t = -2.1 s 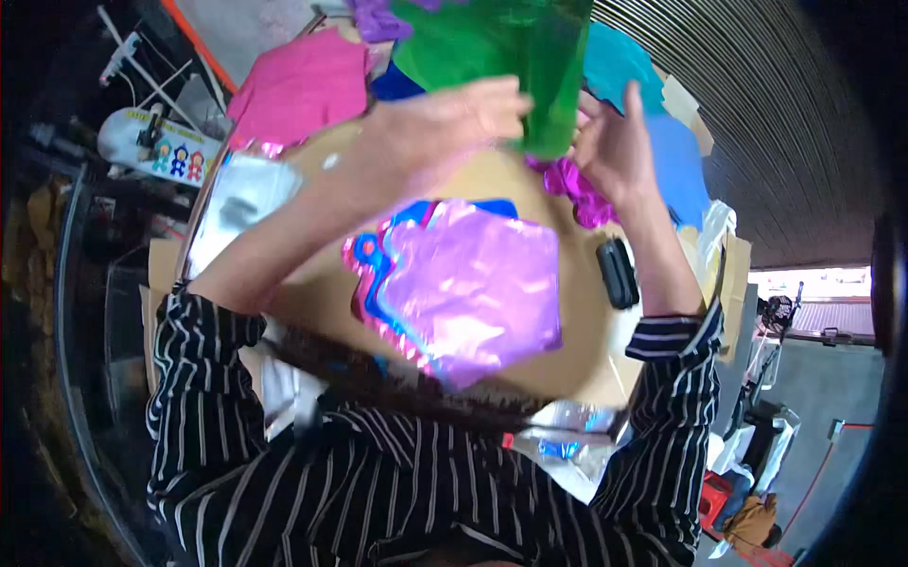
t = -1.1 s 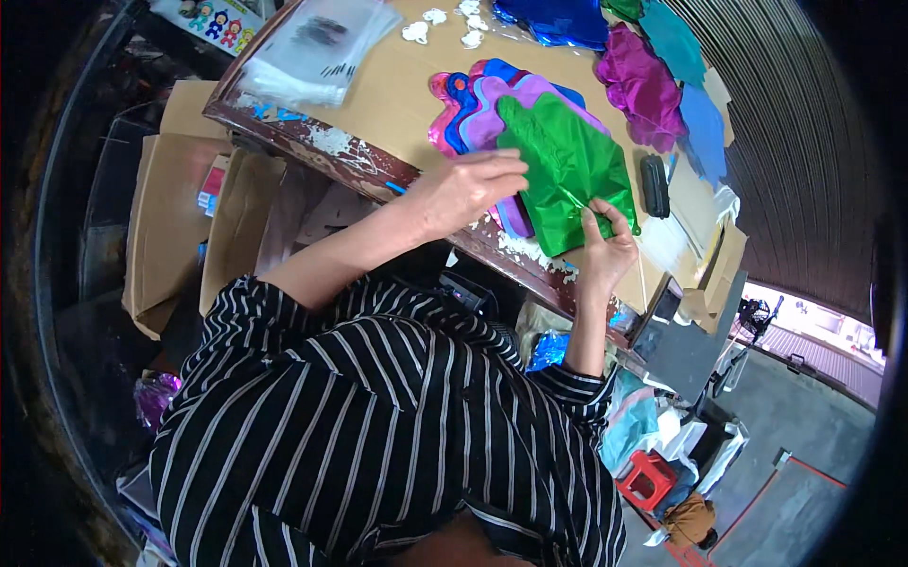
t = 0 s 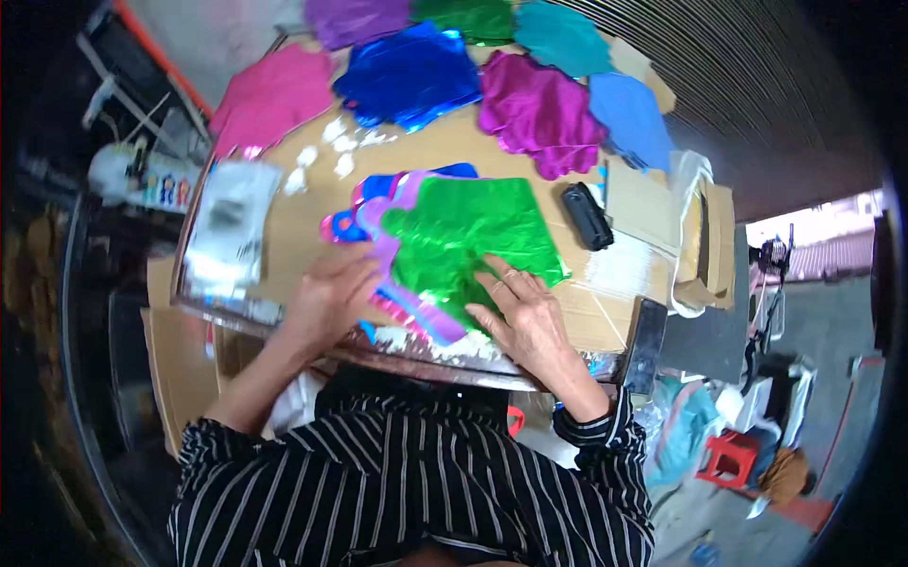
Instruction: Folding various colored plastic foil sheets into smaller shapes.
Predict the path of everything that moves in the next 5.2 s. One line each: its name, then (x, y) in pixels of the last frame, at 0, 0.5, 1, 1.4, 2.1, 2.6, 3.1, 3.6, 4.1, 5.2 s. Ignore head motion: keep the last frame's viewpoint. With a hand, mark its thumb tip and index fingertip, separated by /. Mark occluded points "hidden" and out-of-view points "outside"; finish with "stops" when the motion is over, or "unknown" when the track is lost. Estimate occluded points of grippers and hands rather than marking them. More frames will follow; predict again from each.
green foil sheet: (465, 241) (479, 252) (479, 252) (479, 252) (479, 252) (479, 252) (479, 252) (479, 252) (479, 252) (500, 209)
teal foil sheet: hidden (578, 37) (584, 55) (578, 56) (578, 55) (561, 94) (502, 220) (504, 282) (506, 237) (467, 249)
left hand: (375, 287)/(374, 260) (582, 75)/(577, 71) (575, 63)/(564, 56) (561, 44)/(551, 31) (576, 41)/(572, 41) outside (458, 291)/(463, 282) (446, 316)/(458, 308) (318, 240)/(317, 213) (339, 235)/(356, 188)
right hand: (481, 300)/(489, 272) (502, 284)/(508, 274) (510, 301)/(518, 279) (634, 301)/(631, 292) (584, 73)/(581, 63) (567, 75)/(579, 64) (674, 215)/(585, 211) (581, 256)/(574, 253) (567, 235)/(575, 226) (559, 274)/(560, 224)

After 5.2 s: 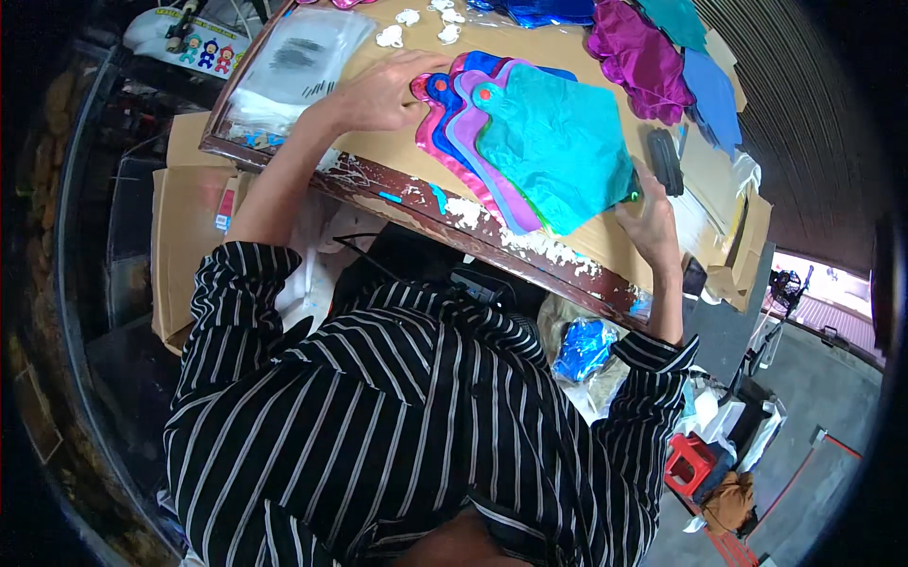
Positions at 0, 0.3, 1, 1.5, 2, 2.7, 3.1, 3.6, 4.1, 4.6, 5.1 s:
teal foil sheet: (556, 145) (519, 129) (508, 142) (506, 134) (510, 132) (507, 134) (511, 133) (511, 136) (503, 137) (498, 135) (517, 131)
stack of pink, blue and purple foil sheets: (468, 139) (499, 135) (515, 146) (511, 142) (515, 139) (508, 138) (508, 138) (510, 140) (503, 144) (499, 141) (514, 137)
left hand: (416, 101)/(450, 58) (425, 100)/(459, 59) (405, 113)/(448, 64) (413, 109)/(441, 70) (416, 104)/(442, 68) (421, 105)/(447, 71) (426, 103)/(452, 70) (409, 120)/(417, 103) (408, 124)/(419, 102) (418, 138)/(425, 114) (457, 173)/(470, 158)
right hand: (622, 203)/(635, 156) (596, 189)/(607, 145) (602, 195)/(609, 144) (605, 191)/(610, 146) (601, 176)/(602, 139) (600, 176)/(598, 146) (604, 178)/(602, 155) (604, 180)/(604, 157) (591, 187)/(586, 158) (541, 207)/(527, 186) (556, 193)/(541, 171)

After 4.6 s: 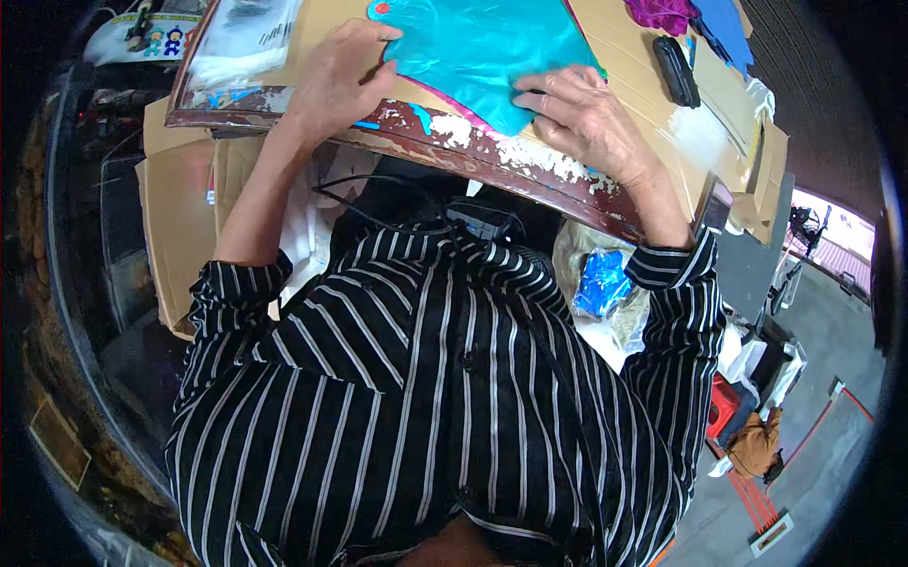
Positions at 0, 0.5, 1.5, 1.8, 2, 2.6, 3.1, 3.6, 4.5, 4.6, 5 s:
teal foil sheet: (485, 47) (507, 43) (516, 43) (513, 46) (508, 43) (515, 39) (506, 41) (507, 44) (506, 44) stops
stack of pink, blue and purple foil sheets: (485, 51) (505, 47) (517, 46) (514, 47) (509, 45) (516, 43) (507, 44) (508, 46) (505, 47) stops
left hand: (394, 62)/(398, 35) (444, 94)/(457, 77) (459, 85)/(468, 65) (457, 92)/(467, 72) (451, 86)/(457, 71) (446, 86)/(452, 72) (398, 38)/(404, 27) (406, 41)/(410, 33) (407, 23)/outside (405, 23)/outside (400, 20)/outside
right hand: (545, 124)/(527, 102) (560, 107)/(541, 84) (598, 20)/(595, 8) (605, 18)/(601, 9) (595, 16)/(587, 8) (590, 18)/(590, 20) (595, 34)/(597, 33) (599, 36)/(601, 33) (601, 37)/(600, 31) (600, 39)/(600, 34) (594, 48)/(597, 43)

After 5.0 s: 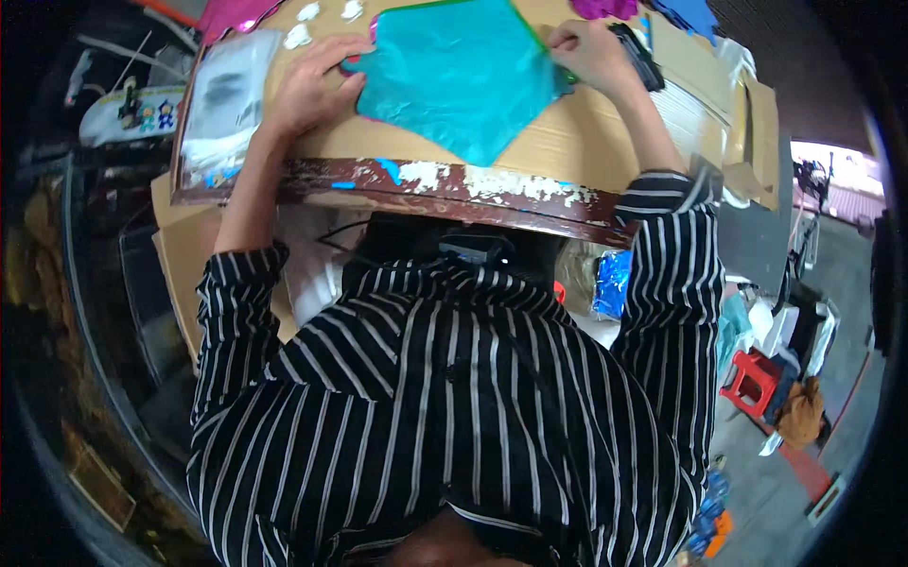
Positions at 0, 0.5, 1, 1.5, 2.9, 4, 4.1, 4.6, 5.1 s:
stack of pink, blue and purple foil sheets: (457, 74) (460, 75) (461, 75) (475, 73) stops
left hand: (356, 75)/(367, 50) (358, 72)/(373, 42) (371, 78)/(379, 46) (348, 93)/(349, 81) (371, 94)/(374, 89) (408, 130)/(412, 112) (420, 132)/(421, 115) (436, 129)/(429, 126) (421, 130)/(419, 113)
right hand: (547, 56)/(550, 49) (557, 99)/(544, 62) (565, 103)/(540, 84) (589, 80)/(577, 56) (577, 70)/(583, 51) (561, 50)/(554, 40) (553, 38)/(561, 39) (549, 45)/(557, 37) (556, 48)/(551, 36)

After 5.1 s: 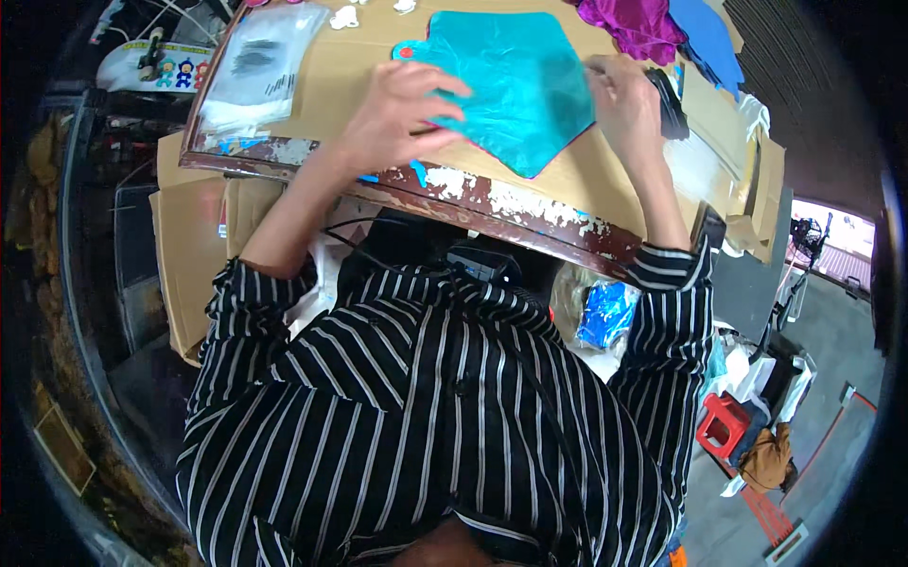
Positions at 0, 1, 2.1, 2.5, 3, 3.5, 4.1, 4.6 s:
teal foil sheet: (508, 88) (507, 48) (499, 56) (504, 58) (502, 58) (504, 59) (514, 59) (502, 61)
left hand: (452, 136)/(454, 119) (437, 100)/(437, 81) (421, 95)/(411, 89) (422, 88)/(406, 86) (423, 86)/(402, 87) (515, 127)/(535, 119) (497, 116)/(522, 106) (483, 110)/(510, 98)
right hand: (592, 79)/(589, 67) (554, 109)/(561, 106) (560, 143)/(572, 144) (562, 143)/(573, 149) (563, 143)/(573, 151) (562, 152)/(572, 160) (487, 190)/(523, 128) (565, 104)/(581, 68)

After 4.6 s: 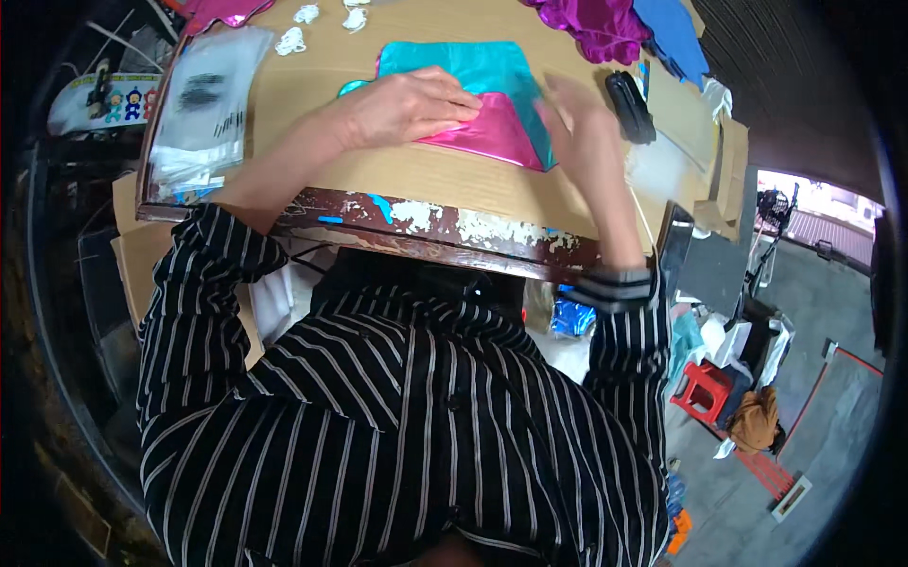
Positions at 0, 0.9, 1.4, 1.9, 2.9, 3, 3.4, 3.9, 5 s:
teal foil sheet: (465, 74) (467, 74) (415, 65) (559, 133) (549, 138) (550, 138) (553, 140) (559, 143) (476, 214)
left hand: (446, 129)/(475, 115) (465, 132)/(477, 122) (457, 133)/(474, 118) (444, 113)/(454, 89) (413, 103)/(446, 95) (444, 108)/(471, 97) (479, 122)/(496, 104) (473, 126)/(488, 108) (451, 102)/(453, 82)
right hand: (533, 116)/(550, 76) (527, 64)/(530, 58) (507, 123)/(504, 116) (510, 147)/(501, 133) (506, 165)/(499, 144) (502, 164)/(495, 143) (506, 164)/(492, 142) (492, 134)/(498, 85) (474, 150)/(495, 122)

